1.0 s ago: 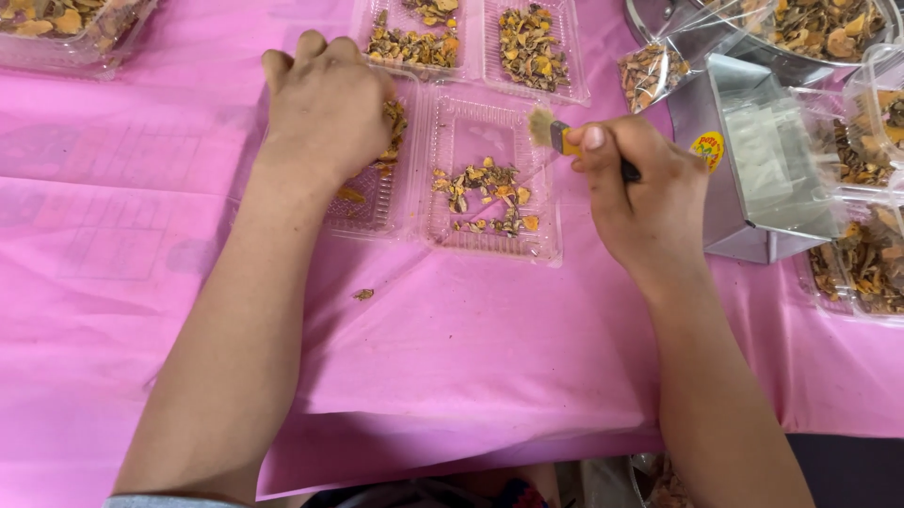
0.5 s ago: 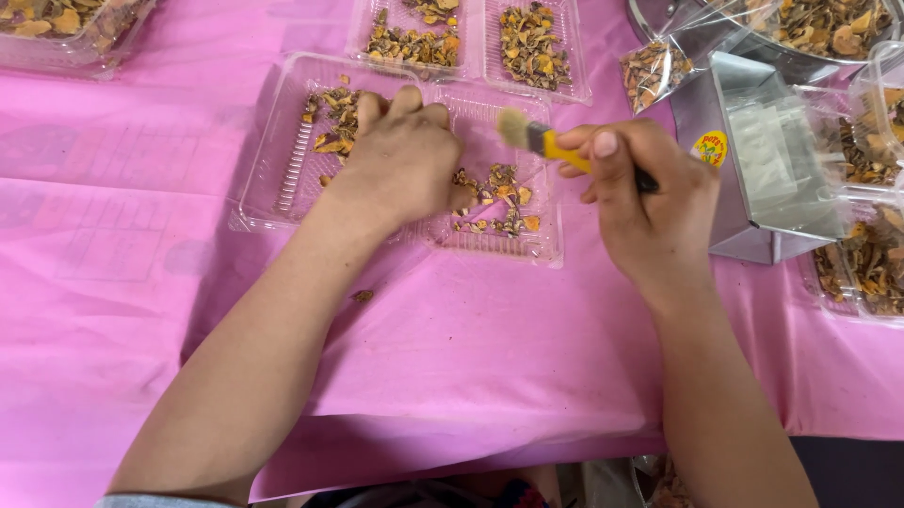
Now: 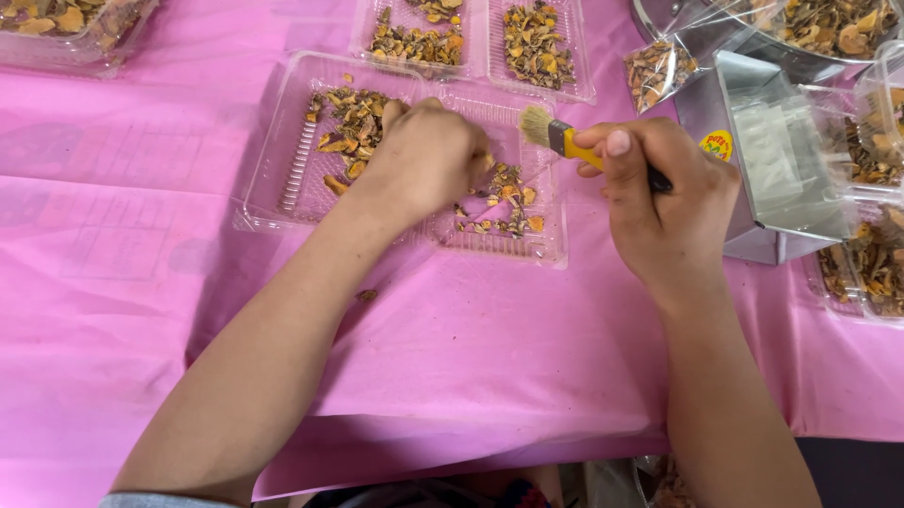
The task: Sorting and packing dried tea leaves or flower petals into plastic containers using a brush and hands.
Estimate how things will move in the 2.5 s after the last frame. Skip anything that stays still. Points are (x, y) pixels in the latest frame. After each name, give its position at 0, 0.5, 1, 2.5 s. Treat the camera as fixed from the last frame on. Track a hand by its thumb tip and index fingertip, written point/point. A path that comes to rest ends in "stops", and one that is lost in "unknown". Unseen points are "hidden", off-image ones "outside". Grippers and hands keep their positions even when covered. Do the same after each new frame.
yellow-handled brush: (589, 148) (610, 146) (581, 183) (571, 190)
small orange dried petal: (489, 162) (483, 118) (482, 113) hidden
left hand: (473, 169)/(479, 191) (485, 115)/(486, 126) (485, 112)/(485, 127) (376, 129)/(421, 116)
right hand: (620, 135)/(591, 144) (708, 137)/(657, 158) (640, 146)/(601, 174) (581, 164)/(578, 192)

